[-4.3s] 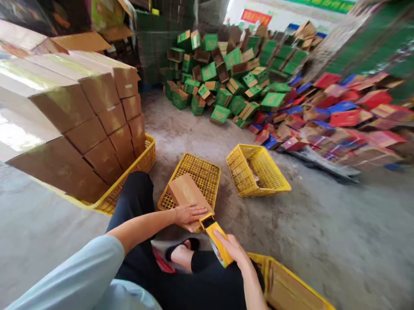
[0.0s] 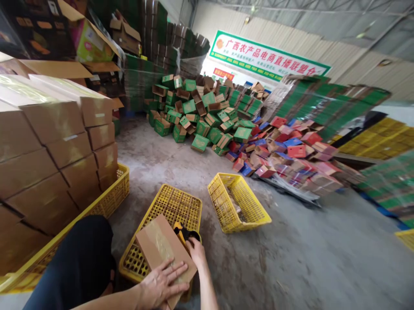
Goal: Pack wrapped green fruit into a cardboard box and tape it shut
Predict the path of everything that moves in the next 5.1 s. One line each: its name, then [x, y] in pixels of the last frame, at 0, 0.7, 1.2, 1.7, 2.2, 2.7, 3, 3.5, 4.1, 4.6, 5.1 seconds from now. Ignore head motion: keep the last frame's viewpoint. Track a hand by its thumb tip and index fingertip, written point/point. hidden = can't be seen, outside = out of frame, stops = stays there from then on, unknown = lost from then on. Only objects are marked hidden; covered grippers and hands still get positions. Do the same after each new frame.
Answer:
small brown cardboard box: [165, 256] [162, 261] [161, 261] [165, 255] [163, 254] [164, 257] [164, 258] [162, 251] [162, 248] [161, 251] [161, 252]
left hand: outside/[188, 285] [157, 269]/[161, 242] [146, 265]/[147, 237] [152, 257]/[153, 232] [151, 282]/[160, 254] [147, 271]/[157, 254] [144, 266]/[155, 250] [133, 265]/[145, 241] [148, 267]/[155, 241] [146, 262]/[149, 233] [145, 267]/[150, 236]
right hand: [191, 236]/[189, 239] [191, 271]/[187, 265] [185, 269]/[191, 263] unknown

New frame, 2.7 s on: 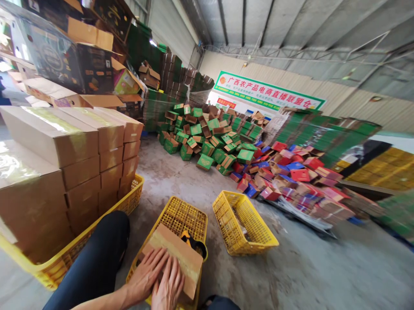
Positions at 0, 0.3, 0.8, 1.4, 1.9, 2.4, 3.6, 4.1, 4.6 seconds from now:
small brown cardboard box: [173, 259] [173, 261] [172, 253] [173, 250] [172, 252] [171, 253] [171, 256] [167, 246] [182, 265]
left hand: [158, 272]/[169, 254] [154, 268]/[166, 252] [146, 264]/[158, 242] [159, 268]/[166, 243] [158, 262]/[161, 235] [156, 267]/[162, 238] [153, 242]/[152, 230] [173, 267]/[181, 238] outside/[202, 266]
right hand: [161, 270]/[168, 256] [161, 270]/[168, 255] [162, 276]/[177, 259] [166, 265]/[179, 255] [158, 252]/[167, 244] [163, 255]/[171, 245] [189, 268]/[198, 264] [180, 261]/[184, 252] [182, 287]/[198, 269]

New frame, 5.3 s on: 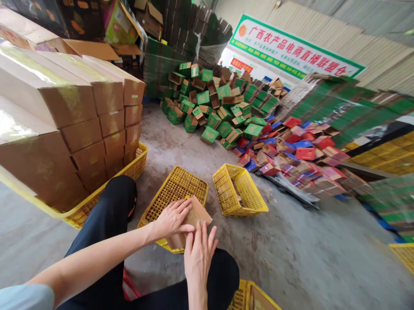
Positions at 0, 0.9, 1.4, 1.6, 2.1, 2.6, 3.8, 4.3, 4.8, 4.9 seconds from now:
small brown cardboard box: [188, 222] [186, 224] [192, 236] [182, 227] [179, 221] stops
left hand: [195, 230]/[193, 205] [170, 202]/[173, 209] [171, 218]/[170, 224] [162, 212]/[162, 211] [164, 224]/[164, 206] [165, 240]/[175, 218] [167, 236]/[177, 208] [166, 234]/[177, 208] [168, 233]/[174, 206] [167, 231]/[170, 202]
right hand: [189, 232]/[197, 219] [174, 220]/[186, 205] [201, 247]/[217, 231] [197, 246]/[209, 233] [177, 242]/[191, 233] [169, 242]/[173, 221] unknown

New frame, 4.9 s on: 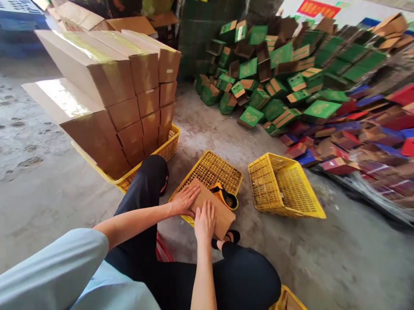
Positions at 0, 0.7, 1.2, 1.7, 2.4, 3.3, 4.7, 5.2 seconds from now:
small brown cardboard box: [208, 208] [208, 211] [207, 211] [207, 209] [217, 213] [219, 213] [216, 209] [212, 215]
left hand: [196, 217]/[201, 191] [194, 213]/[198, 192] [194, 195]/[191, 183] [194, 197]/[192, 183] [226, 265]/[237, 223] [225, 218]/[228, 193] [202, 197]/[209, 186] [197, 195]/[196, 200]
right hand: [201, 207]/[205, 201] [196, 204]/[200, 196] [224, 225]/[230, 223] [223, 222]/[232, 223] unknown

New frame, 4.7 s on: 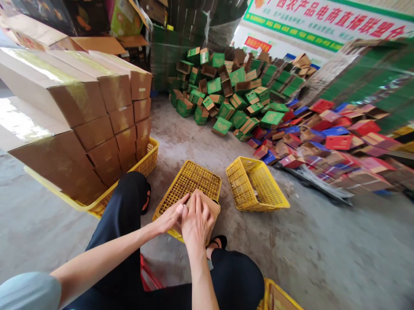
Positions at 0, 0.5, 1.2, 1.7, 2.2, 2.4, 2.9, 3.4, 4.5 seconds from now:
small brown cardboard box: [197, 215] [194, 222] [188, 216] [189, 214] [185, 214] stops
left hand: [182, 206]/[189, 194] [179, 205]/[180, 210] [166, 202]/[167, 197] [176, 213]/[174, 197] [183, 218]/[184, 206] [189, 222]/[192, 211] [189, 225]/[191, 209] [173, 233]/[171, 207] [184, 245]/[189, 218]
right hand: [187, 205]/[194, 192] [187, 225]/[197, 205] [211, 229]/[219, 220] [200, 223]/[209, 218] [190, 222]/[198, 215] [192, 224]/[195, 214] [191, 223]/[198, 215] [186, 222]/[195, 214] [195, 234]/[201, 228]

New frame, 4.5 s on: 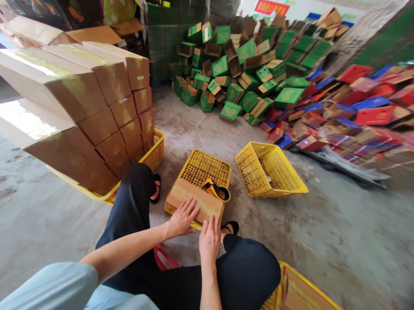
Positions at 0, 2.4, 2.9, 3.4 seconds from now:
small brown cardboard box: [195, 205] [206, 200] [196, 196] [192, 186]
left hand: [195, 232]/[199, 207] [212, 202]/[204, 174] [196, 184]/[186, 166] [170, 166]/[175, 150]
right hand: [206, 222]/[211, 215] [221, 202]/[213, 195] unknown

